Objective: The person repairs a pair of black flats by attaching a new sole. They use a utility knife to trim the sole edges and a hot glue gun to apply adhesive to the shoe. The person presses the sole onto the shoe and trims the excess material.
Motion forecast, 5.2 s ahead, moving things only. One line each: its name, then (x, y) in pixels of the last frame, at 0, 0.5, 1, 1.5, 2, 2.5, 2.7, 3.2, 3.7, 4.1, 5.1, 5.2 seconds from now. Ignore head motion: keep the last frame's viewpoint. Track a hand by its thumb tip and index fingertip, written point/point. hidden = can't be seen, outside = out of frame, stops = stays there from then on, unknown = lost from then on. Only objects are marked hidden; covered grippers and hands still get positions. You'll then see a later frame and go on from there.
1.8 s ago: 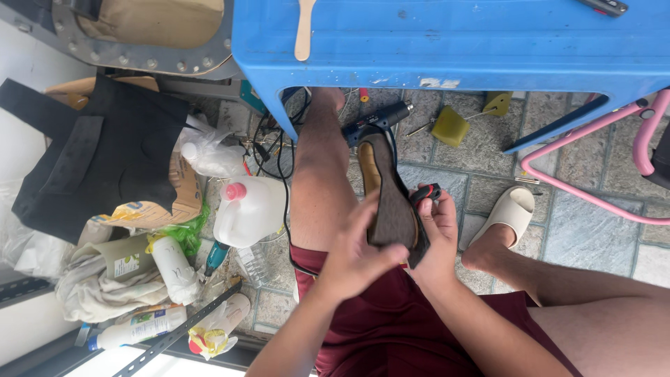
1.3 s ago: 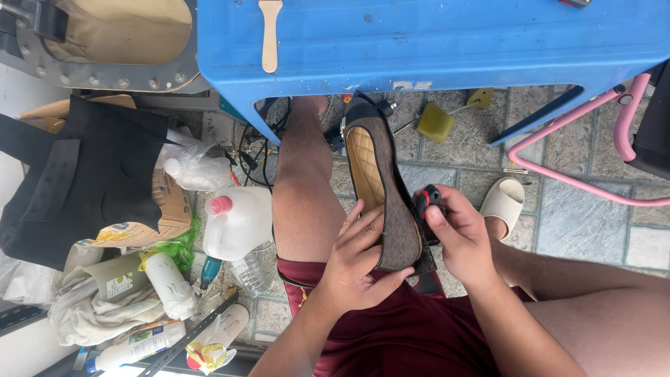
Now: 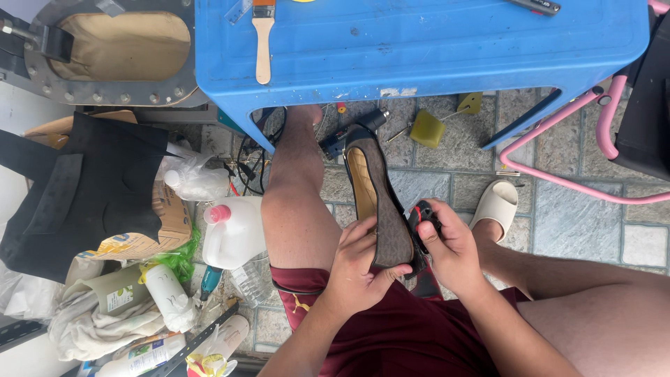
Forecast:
brown flat shoe with black sole: (381, 204) (389, 216) (391, 225) (396, 254) (392, 247) (368, 208) (364, 199) (578, 141) outside outside (618, 270) (611, 275)
black and red utility knife: (423, 217) (429, 223) (429, 167) (427, 196) (418, 189) (465, 12) outside outside stops
left hand: (413, 272)/(403, 245) (409, 244)/(398, 229) (403, 210)/(401, 198) (394, 201)/(400, 196) (382, 190)/(386, 186) (336, 168)/(357, 161) (325, 161)/(352, 158) (516, 53)/(559, 59) (556, 205)/(551, 205) (479, 217)/(474, 218) stops
right hand: (420, 223)/(414, 209) (421, 230)/(423, 213) (431, 182)/(425, 165) (416, 204)/(422, 186) (407, 199)/(410, 184) (452, 29)/(481, 9) outside outside/(617, 155) (659, 281)/outside outside (597, 279)/(593, 284) (574, 273)/(579, 279)

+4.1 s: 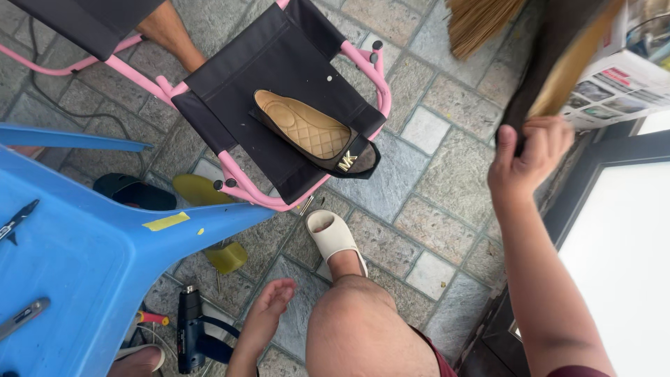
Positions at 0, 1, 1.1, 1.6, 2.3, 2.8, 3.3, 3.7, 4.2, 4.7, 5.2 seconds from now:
brown flat shoe with black sole: (560, 63) (439, 169) (441, 175) (605, 148) (458, 214) (436, 278) (413, 283) (561, 185) (441, 178) (572, 198) (542, 125)
left hand: (288, 289)/(294, 283) (295, 286)/(297, 280) (296, 285)/(298, 279) (298, 277)/(300, 273) (310, 276)/(313, 268) (378, 300)/(383, 197) (330, 312)/(364, 222) (329, 237)/(332, 205) (305, 286)/(309, 275) (304, 290)/(306, 281) (309, 299)/(312, 290)
right hand: (505, 132)/(519, 142) (435, 192)/(438, 197) (419, 203)/(428, 201) (574, 157)/(584, 162) (493, 234)/(486, 225) (526, 357)/(534, 339) (501, 356)/(522, 340) (574, 232)/(572, 230) (423, 209)/(429, 204) (474, 170)/(482, 167) (473, 170)/(480, 169)

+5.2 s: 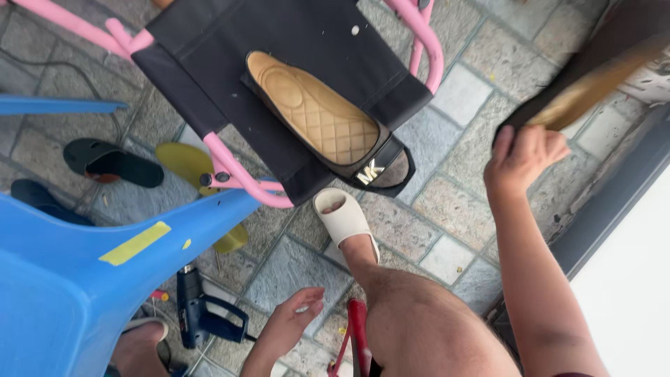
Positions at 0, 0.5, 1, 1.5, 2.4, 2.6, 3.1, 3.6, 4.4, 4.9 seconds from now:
brown flat shoe with black sole: (586, 79) (502, 188) outside outside outside outside outside outside outside outside
left hand: (321, 307)/(323, 294) (293, 358)/(295, 332) outside outside outside outside outside outside outside outside
right hand: (496, 142)/(503, 139) (513, 181)/(498, 182) outside outside outside outside outside outside outside outside

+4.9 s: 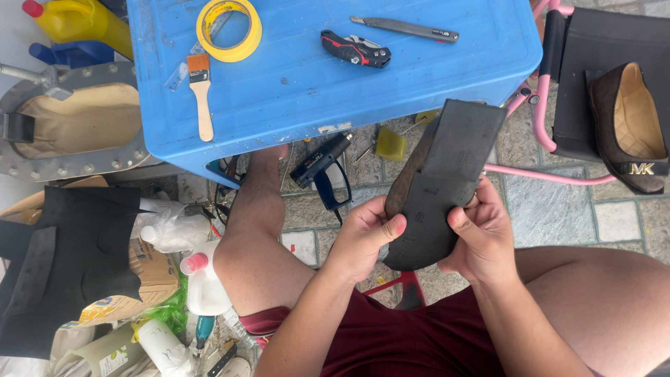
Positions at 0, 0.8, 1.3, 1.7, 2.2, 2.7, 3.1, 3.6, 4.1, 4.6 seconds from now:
brown flat shoe with black sole: (440, 186) (458, 159) (456, 169) (499, 154) (537, 163) (606, 151) (613, 173) (601, 178) (435, 180) (423, 230)
left hand: (405, 217)/(414, 205) (404, 217)/(412, 183) (421, 210)/(426, 183) (454, 247)/(452, 200) (460, 256)/(463, 204) (465, 272)/(480, 213) (479, 281)/(490, 238) (476, 274)/(485, 252) (384, 192)/(397, 180) (412, 203)/(416, 202)
right hand: (455, 209)/(458, 171) (470, 194)/(455, 178) (491, 181)/(459, 167) (527, 171)/(477, 160) (523, 155)/(491, 177) (535, 142)/(525, 160) (545, 146)/(540, 167) (535, 153)/(539, 165) (475, 211)/(525, 180) (442, 223)/(438, 199)

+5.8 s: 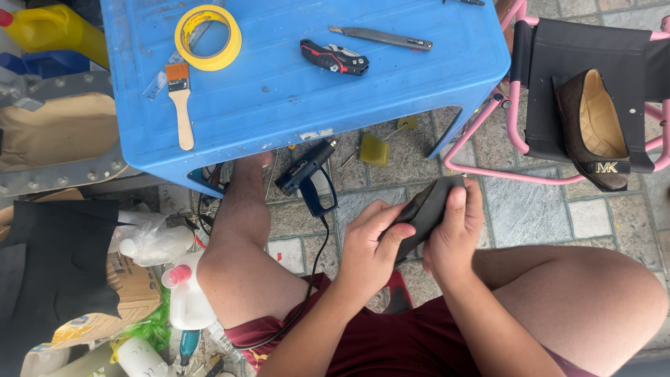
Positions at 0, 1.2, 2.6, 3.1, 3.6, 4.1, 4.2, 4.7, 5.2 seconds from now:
brown flat shoe with black sole: (422, 218) (427, 233) (372, 199) (414, 192) (417, 199) (414, 201) (413, 202) (425, 179) (488, 231)
left hand: (422, 227)/(415, 199) (438, 278)/(436, 254) (362, 220)/(359, 196) (390, 216)/(362, 173) (391, 228)/(400, 196) (387, 243)/(400, 202) (387, 256)/(392, 198) (403, 254)/(378, 210) (391, 242)/(389, 220)
right hand: (465, 192)/(446, 185) (498, 170)/(441, 187) (407, 220)/(400, 175) (421, 216)/(422, 207) (405, 230)/(407, 221) (403, 228)/(410, 217) (409, 222)/(414, 211) (435, 217)/(443, 195) (407, 237)/(422, 201)

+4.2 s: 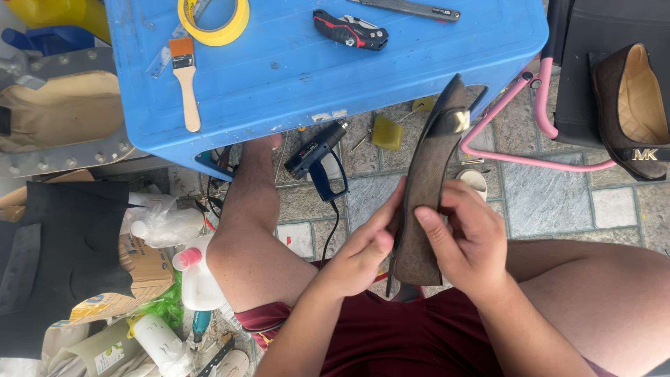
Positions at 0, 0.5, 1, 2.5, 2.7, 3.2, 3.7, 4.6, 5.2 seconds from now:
brown flat shoe with black sole: (429, 188) (443, 164) (511, 221) (416, 225) (415, 228) (413, 229) (420, 218) (413, 223) (414, 227)
left hand: (401, 247)/(405, 184) (417, 244)/(392, 197) (404, 230)/(403, 207) (420, 234)/(368, 140) (420, 231)/(368, 139) (422, 233)/(371, 135) (408, 215)/(373, 147) (372, 200)/(399, 185) (369, 204)/(401, 191)
right hand: (424, 210)/(430, 198) (454, 205)/(462, 181) (422, 225)/(439, 187) (438, 222)/(447, 211) (437, 221)/(445, 214) (440, 218)/(438, 210) (453, 203)/(455, 199) (442, 203)/(447, 184) (447, 209)/(453, 199)

